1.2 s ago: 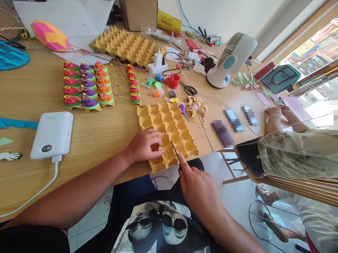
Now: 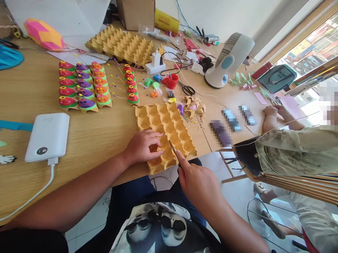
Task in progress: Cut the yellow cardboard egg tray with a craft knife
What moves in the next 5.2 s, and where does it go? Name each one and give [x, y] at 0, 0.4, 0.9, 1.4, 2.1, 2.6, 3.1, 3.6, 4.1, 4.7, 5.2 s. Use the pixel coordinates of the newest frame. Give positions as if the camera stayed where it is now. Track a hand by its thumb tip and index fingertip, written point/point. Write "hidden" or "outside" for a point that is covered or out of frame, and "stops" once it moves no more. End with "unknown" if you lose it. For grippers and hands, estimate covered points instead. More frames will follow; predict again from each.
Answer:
craft knife: [174, 150] [175, 153] [174, 150] [174, 151] [178, 158] [179, 166] [179, 167] [179, 166] [178, 164] [180, 167] [179, 167]
right hand: [183, 170]/[179, 152] [184, 171]/[179, 152] [184, 171]/[179, 151] [185, 173]/[178, 151] [188, 183]/[182, 163] [187, 189]/[183, 171] [185, 188]/[182, 170] [185, 187]/[181, 168] [184, 186]/[181, 166] [186, 188]/[182, 169] [186, 189]/[182, 169]

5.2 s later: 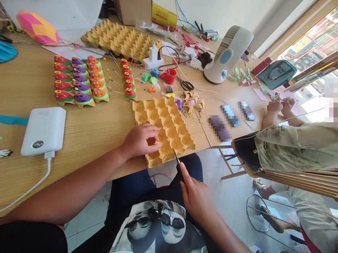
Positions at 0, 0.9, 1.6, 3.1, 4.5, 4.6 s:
craft knife: [178, 161] [180, 161] [178, 159] [177, 155] [170, 135] [169, 135]
right hand: [185, 182]/[181, 163] [186, 182]/[183, 163] [184, 180]/[180, 161] [185, 175]/[180, 155] [176, 152]/[173, 136] [175, 152]/[173, 135]

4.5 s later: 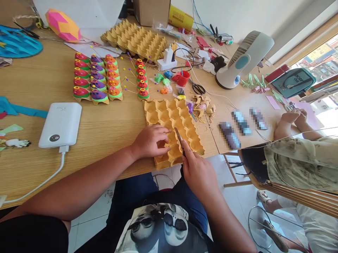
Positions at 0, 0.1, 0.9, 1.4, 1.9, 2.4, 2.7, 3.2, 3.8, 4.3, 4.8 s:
right hand: [185, 158]/[183, 141] [184, 158]/[183, 140] [184, 156]/[182, 138] [185, 157]/[182, 137] [184, 156]/[182, 137] [183, 153]/[181, 135] [186, 156]/[184, 137] [184, 150]/[182, 133] stops

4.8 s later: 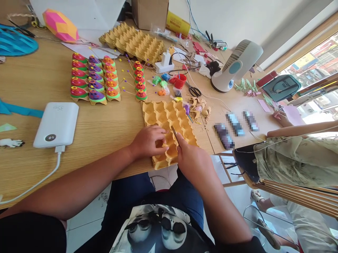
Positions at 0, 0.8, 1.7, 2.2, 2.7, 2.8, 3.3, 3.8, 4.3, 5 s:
craft knife: [175, 134] [175, 133] [177, 139] [176, 137] [177, 139] [177, 139] [177, 138] [177, 140] [178, 145] [178, 140]
right hand: [180, 149]/[179, 134] [180, 148]/[179, 132] [181, 156]/[180, 138] [181, 155]/[180, 137] [181, 157]/[180, 139] [182, 158]/[180, 139] [182, 156]/[181, 139] [183, 161]/[181, 142] [185, 165]/[183, 146] [184, 158]/[182, 140]

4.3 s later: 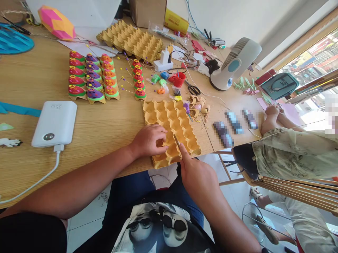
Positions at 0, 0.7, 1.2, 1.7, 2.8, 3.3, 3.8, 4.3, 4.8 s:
craft knife: [178, 143] [178, 138] [176, 135] [176, 136] [175, 133] [176, 135] [176, 135] [176, 137] [178, 142]
right hand: [185, 163]/[182, 144] [184, 156]/[182, 138] [181, 154]/[180, 136] [181, 155]/[179, 136] [180, 151]/[178, 133] [180, 154]/[179, 135] [180, 154]/[179, 136] [182, 157]/[180, 139] [183, 163]/[182, 144]

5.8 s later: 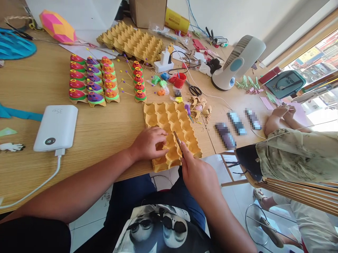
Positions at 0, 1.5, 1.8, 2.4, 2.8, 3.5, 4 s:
right hand: [184, 161]/[183, 143] [180, 158]/[178, 138] [180, 157]/[179, 139] [182, 168]/[181, 146] [183, 166]/[182, 147] [182, 161]/[181, 142] [182, 162]/[179, 141]

